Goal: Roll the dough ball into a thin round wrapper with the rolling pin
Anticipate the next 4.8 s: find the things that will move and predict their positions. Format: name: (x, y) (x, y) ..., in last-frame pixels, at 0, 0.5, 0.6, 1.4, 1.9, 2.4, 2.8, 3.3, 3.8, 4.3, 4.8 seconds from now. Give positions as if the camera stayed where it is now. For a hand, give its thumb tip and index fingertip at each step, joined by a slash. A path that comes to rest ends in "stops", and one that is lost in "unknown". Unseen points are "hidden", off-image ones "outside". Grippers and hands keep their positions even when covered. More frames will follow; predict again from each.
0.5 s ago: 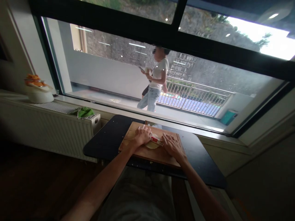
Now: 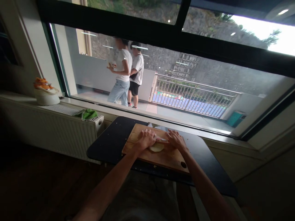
wooden rolling pin with red label: (160, 140) (159, 144) (158, 143) (158, 145) (154, 143) stops
left hand: (155, 134)/(153, 135) (156, 136)/(153, 137) (156, 136)/(154, 137) (156, 137)/(153, 138) (149, 135)/(149, 136) (145, 134)/(145, 134) (147, 140)/(146, 138) (147, 132)/(145, 133) (147, 134)/(146, 134) (150, 142)/(149, 137) (147, 132)/(148, 129)
right hand: (168, 135)/(166, 132) (168, 146)/(166, 140) (166, 145)/(167, 139) (165, 147)/(166, 142) (166, 145)/(165, 137) (166, 144)/(165, 137) (166, 142)/(163, 134) (166, 144)/(167, 143) (168, 143)/(166, 139) (165, 139)/(163, 131) (166, 142)/(168, 139)

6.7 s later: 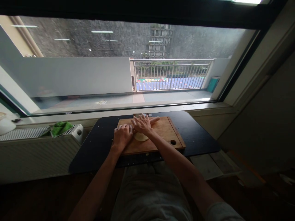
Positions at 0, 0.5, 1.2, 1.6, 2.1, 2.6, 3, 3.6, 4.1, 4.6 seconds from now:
wooden rolling pin with red label: (139, 127) (140, 127) (143, 132) (141, 127) (141, 127) (143, 134) (142, 128) (142, 129) (143, 131) (142, 128)
right hand: (133, 123)/(133, 118) (134, 124)/(132, 119) (135, 140)/(137, 126) (137, 127)/(133, 121) (136, 124)/(134, 117) (136, 139)/(138, 128) (139, 126)/(137, 120) (138, 129)/(136, 122) (136, 132)/(137, 126) (138, 124)/(137, 121)

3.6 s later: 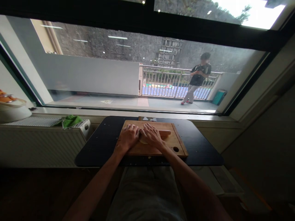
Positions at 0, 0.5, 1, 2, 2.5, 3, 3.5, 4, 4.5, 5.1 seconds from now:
wooden rolling pin with red label: (146, 132) (146, 134) (146, 131) (146, 133) (147, 134) (147, 137) (146, 132) (148, 137) (147, 132) (148, 138)
right hand: (142, 132)/(141, 125) (140, 134)/(141, 129) (142, 127)/(142, 124) (144, 130)/(140, 125) (144, 132)/(142, 129) (144, 136)/(143, 130) (146, 129)/(142, 125) (144, 134)/(142, 133) (145, 128)/(143, 124) (144, 137)/(143, 130)

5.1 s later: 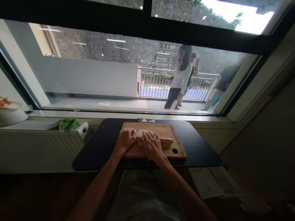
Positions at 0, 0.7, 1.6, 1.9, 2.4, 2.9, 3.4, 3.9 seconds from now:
wooden rolling pin with red label: (147, 140) (146, 133) (145, 137) (146, 137) (145, 140) (144, 137) (145, 139) (145, 135)
right hand: (143, 138)/(142, 132) (143, 129)/(141, 127) (155, 135)/(151, 133) (155, 131)/(153, 130) (155, 133)/(154, 135) (152, 129)/(151, 130) (154, 134)/(154, 133) (152, 130)/(150, 126)

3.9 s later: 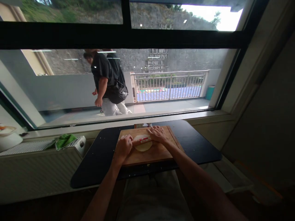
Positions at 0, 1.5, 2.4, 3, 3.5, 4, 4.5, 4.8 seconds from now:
wooden rolling pin with red label: (143, 141) (145, 142) (144, 137) (144, 134) (144, 138) (143, 140) (144, 137) (144, 136)
left hand: (129, 139)/(132, 141) (135, 135)/(135, 130) (134, 131)/(133, 132) (135, 127)/(133, 130) (136, 134)/(134, 137) (136, 134)/(134, 138) (135, 131)/(134, 135) (135, 130)/(133, 133)
right hand: (149, 134)/(147, 130) (154, 134)/(155, 136) (154, 129)/(154, 132) (151, 125)/(153, 128) (151, 131)/(153, 135) (150, 132)/(152, 136) (150, 127)/(152, 131) (150, 127)/(151, 130)

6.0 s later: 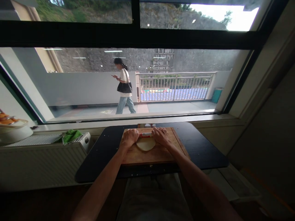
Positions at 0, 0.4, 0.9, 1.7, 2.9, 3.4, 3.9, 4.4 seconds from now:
wooden rolling pin with red label: (146, 135) (146, 141) (146, 143) (146, 139) (147, 139) (147, 145) (146, 139) (146, 147)
left hand: (136, 131)/(135, 134) (137, 136)/(135, 139) (137, 139)/(135, 140) (138, 134)/(136, 134) (141, 137)/(139, 137) (139, 140)/(138, 139) (140, 133)/(137, 138) (140, 142)/(136, 147)
right hand: (154, 132)/(153, 130) (153, 137)/(154, 138) (153, 141)/(152, 139) (152, 135)/(152, 131) (154, 134)/(155, 137) (155, 138)/(157, 141) (153, 132)/(155, 135) (153, 140)/(156, 144)

